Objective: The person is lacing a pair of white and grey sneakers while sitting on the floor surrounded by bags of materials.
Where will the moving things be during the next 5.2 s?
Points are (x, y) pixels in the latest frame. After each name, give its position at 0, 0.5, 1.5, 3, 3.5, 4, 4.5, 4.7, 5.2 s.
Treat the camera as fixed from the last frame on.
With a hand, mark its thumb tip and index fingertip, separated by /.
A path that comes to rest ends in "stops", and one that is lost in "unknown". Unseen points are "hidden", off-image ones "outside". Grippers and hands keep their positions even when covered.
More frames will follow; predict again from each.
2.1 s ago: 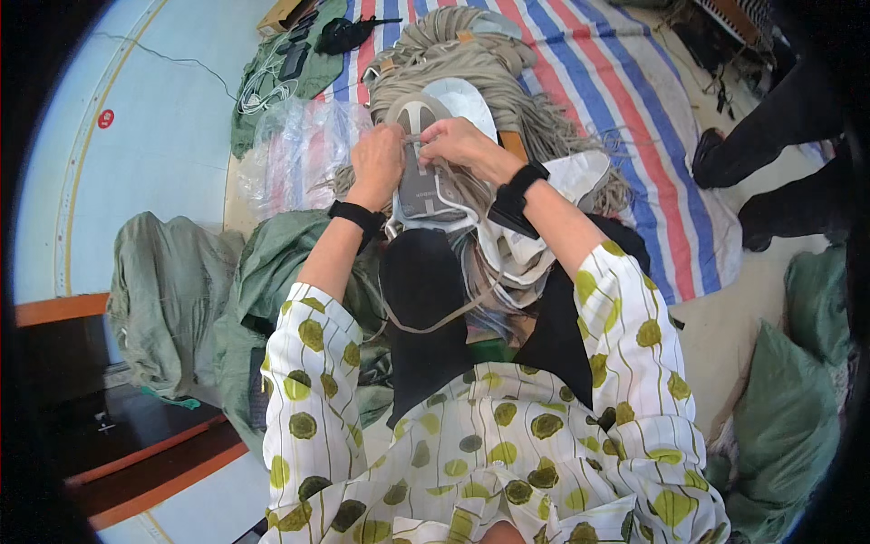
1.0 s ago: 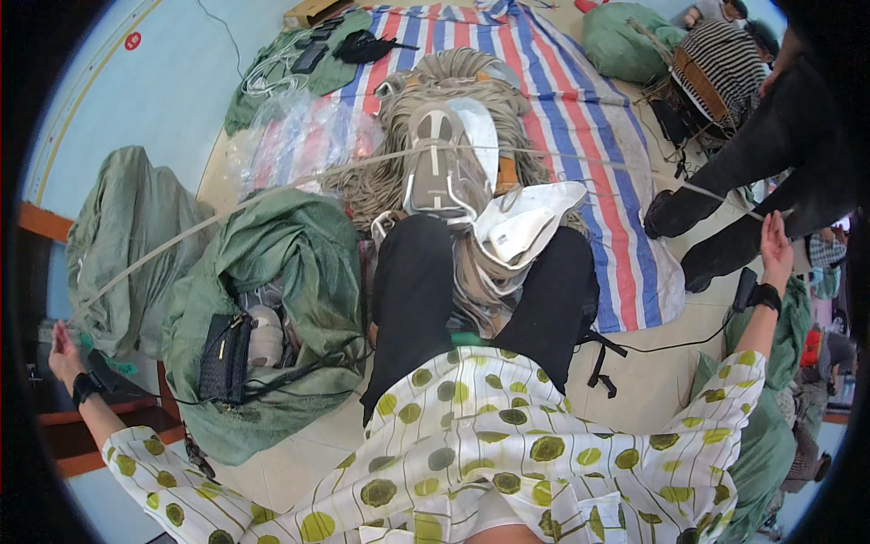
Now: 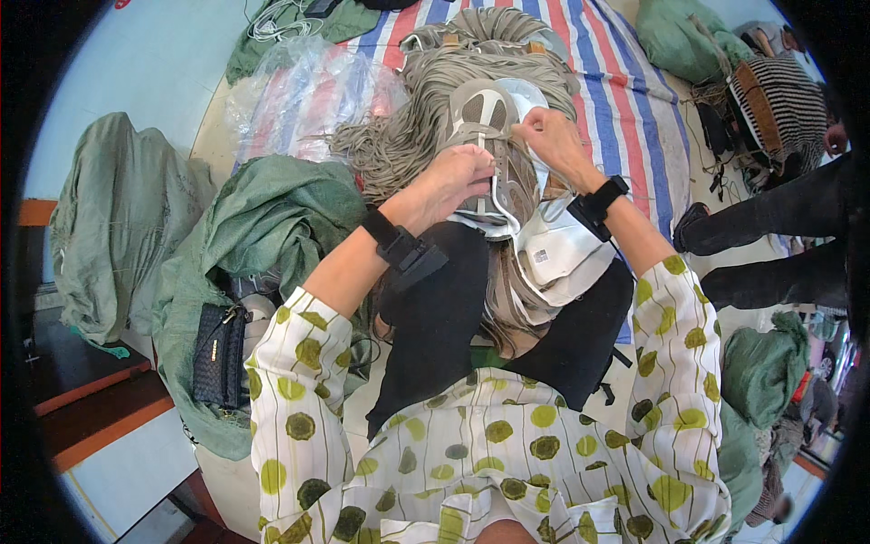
flat beige shoelace: (495, 133) (502, 137) (501, 136) (501, 138) (495, 134) (494, 134) (510, 165) (524, 166) (513, 170)
right hand: (517, 132)/(527, 134) (524, 130)/(521, 132) (532, 163)/(536, 157) (524, 141)/(520, 139) (516, 134)/(514, 130) (515, 131)/(512, 126) (524, 170)/(518, 164) (536, 172)/(529, 167) (531, 173)/(524, 169)

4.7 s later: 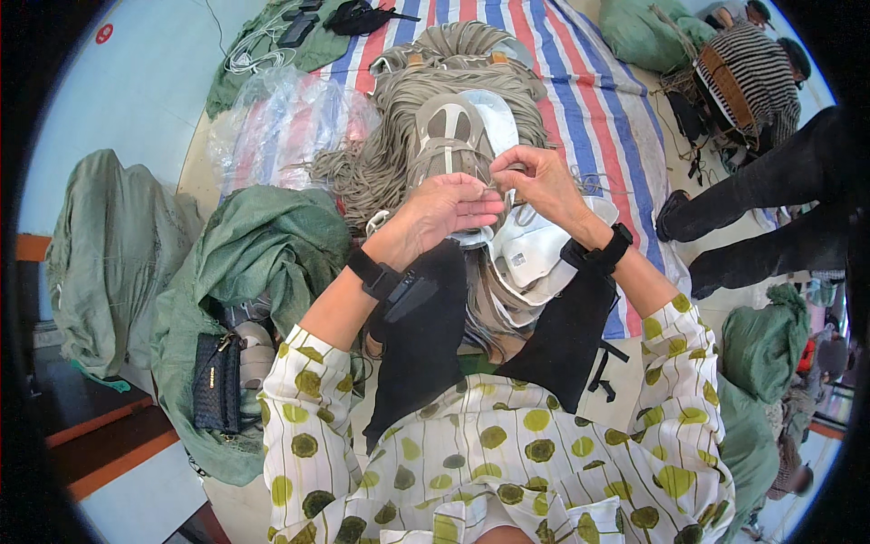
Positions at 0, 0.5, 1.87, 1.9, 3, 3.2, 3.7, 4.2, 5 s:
grey and white sneaker upper: (451, 155) (451, 155) (455, 166) (453, 168) (446, 185) (450, 177) (449, 167) (449, 156) (431, 167)
flat beige shoelace: (489, 173) (481, 179) (454, 145) (450, 145) (464, 148) (457, 151) (459, 122) (454, 144) (437, 146)
left hand: (483, 181)/(486, 189) (479, 183)/(479, 187) (442, 163)/(446, 159) (433, 163)/(437, 159) (442, 150)/(438, 151) (445, 172)/(441, 140) (426, 125)/(423, 119) (418, 154)/(417, 139) (406, 158)/(407, 141)
right hand: (501, 177)/(496, 173) (498, 179)/(491, 177) (473, 142)/(471, 133) (470, 143)/(469, 130) (463, 148)/(462, 146) (469, 191)/(473, 155) (491, 192)/(480, 168) (450, 195)/(445, 169) (432, 206)/(444, 205)

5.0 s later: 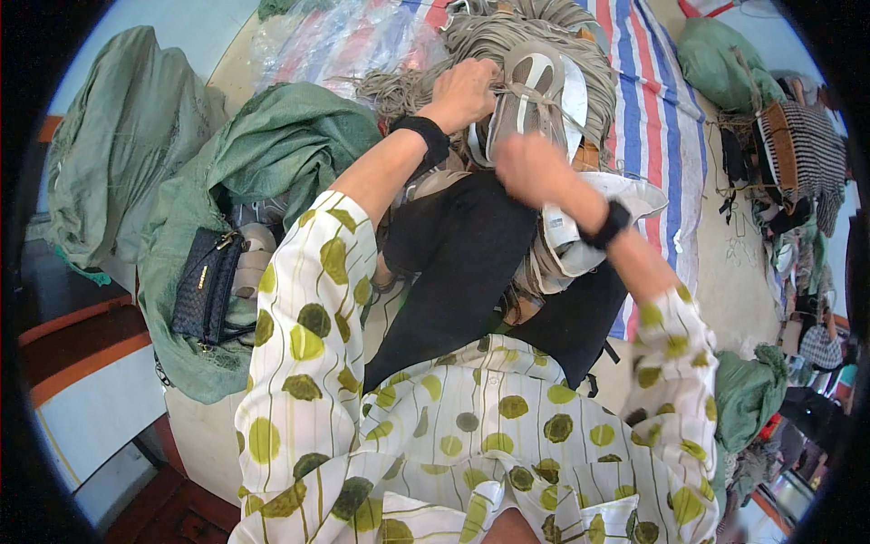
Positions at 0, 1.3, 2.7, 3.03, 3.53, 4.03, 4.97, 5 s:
grey and white sneaker upper: (525, 109) (548, 119) (585, 115) (585, 115) (548, 120) (531, 111) (525, 116) (522, 115)
flat beige shoelace: (523, 94) (550, 116) (564, 99) (584, 115) (512, 234) (492, 225) (456, 247) (454, 245)
left hand: (489, 95)/(494, 80) (543, 123)/(537, 131) (570, 107)/(565, 107) (564, 136)/(578, 135) (477, 404)/(471, 407) (409, 416)/(418, 424) (367, 423)/(371, 440) (370, 423)/(375, 439)
right hand: (505, 148)/(515, 152) (562, 139)/(552, 117) (584, 102)/(567, 92) (590, 126)/(577, 135) (560, 118)/(555, 117) (543, 99)/(544, 85) (524, 88)/(520, 76) (521, 90)/(517, 76)

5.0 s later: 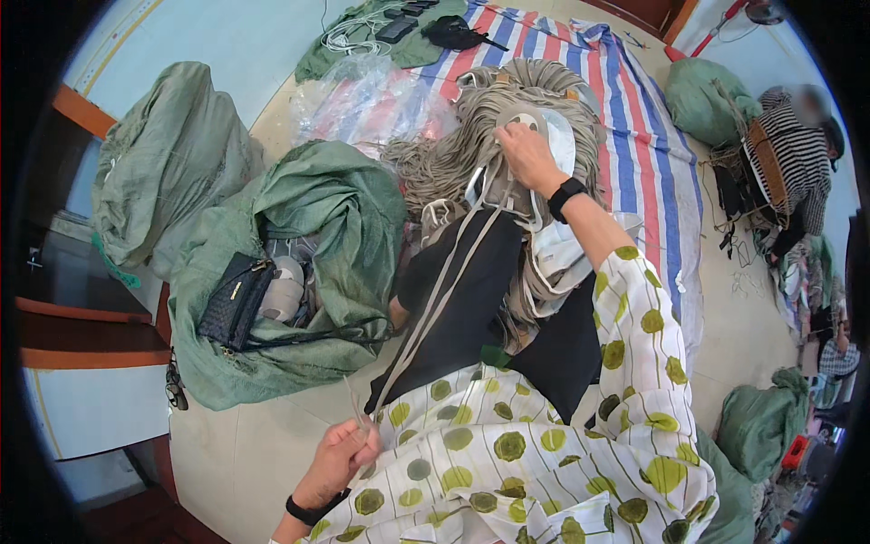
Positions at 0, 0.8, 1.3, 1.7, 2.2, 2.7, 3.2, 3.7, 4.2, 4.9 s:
flat beige shoelace: (449, 272) (450, 280) (410, 266) (522, 96) (529, 93) (536, 83) (539, 84) (545, 164) (527, 163) (513, 166)
left hand: (367, 429)/(370, 446) (344, 504)/(358, 501) unknown
right hand: (506, 147)/(502, 135) (510, 129)/(506, 123) (519, 146)/(517, 142) (525, 162)/(520, 159) (521, 151)/(528, 148) (523, 151)/(525, 146) (510, 151)/(515, 142) (695, 275)/(688, 277) (591, 184)/(591, 177) (540, 216)/(551, 207)

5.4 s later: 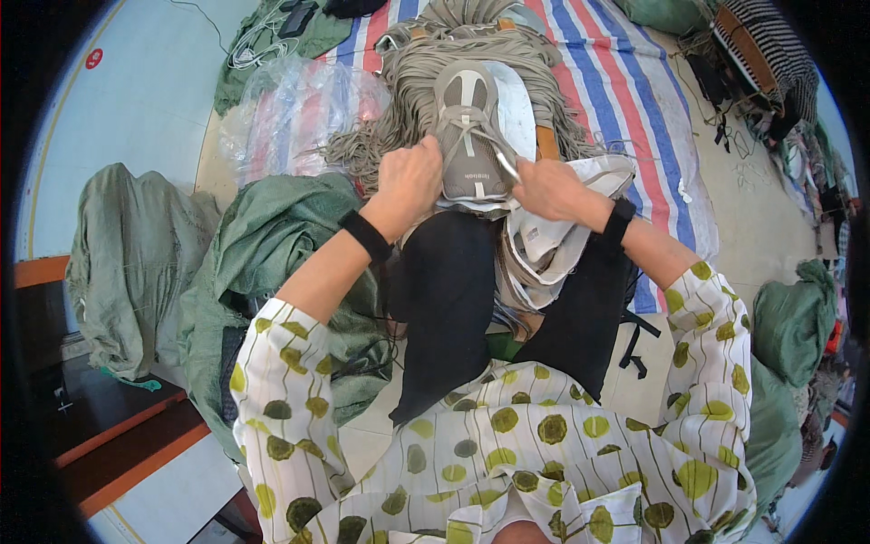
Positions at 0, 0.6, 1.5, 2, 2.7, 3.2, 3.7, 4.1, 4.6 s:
grey and white sneaker upper: (470, 139) (465, 132) (468, 138) (468, 138) (468, 134) (477, 143) (482, 144) (488, 147) (474, 128)
flat beige shoelace: (469, 129) (485, 129) (460, 151) (462, 123) (460, 126) (448, 121) (466, 114) (482, 111) (460, 120)
left hand: (430, 166)/(425, 159) (451, 134)/(443, 128) (81, 301)/(78, 285) (421, 165)/(417, 165) (503, 163)/(505, 175) (418, 131)/(417, 131) (438, 121)/(442, 119) (469, 133)/(464, 124) (436, 151)/(433, 126)
right hand: (519, 188)/(533, 179) (610, 145)/(586, 132) (798, 135)/(790, 120) (506, 112)/(508, 111) (501, 129)/(493, 124) (466, 115)/(473, 111) (477, 109)/(483, 115) (479, 109)/(486, 112) (482, 165)/(469, 153)

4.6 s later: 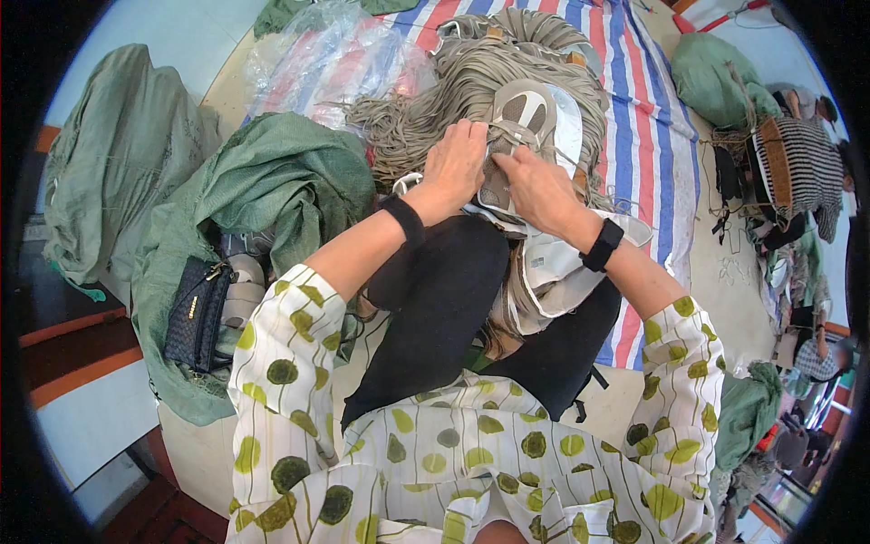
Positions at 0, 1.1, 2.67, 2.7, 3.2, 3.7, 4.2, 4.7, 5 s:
flat beige shoelace: (511, 133) (545, 149) (554, 236) (556, 237) (567, 205) (551, 166) (527, 156) (445, 142) (502, 143)
left hand: (477, 153)/(483, 128) (521, 149)/(518, 149) (520, 130)/(525, 118) (519, 126)/(526, 115) (504, 139)/(516, 122) (521, 205)/(526, 208) (521, 221)/(521, 216) (251, 217)/(254, 212) (461, 156)/(463, 136)
right hand: (514, 183)/(506, 166) (548, 164)/(553, 159) (595, 348)/(579, 364) (602, 343)/(585, 359) (656, 392)/(650, 389) (594, 178)/(593, 177) (556, 144)/(561, 130) (542, 157)/(555, 154) (538, 174)/(550, 170)

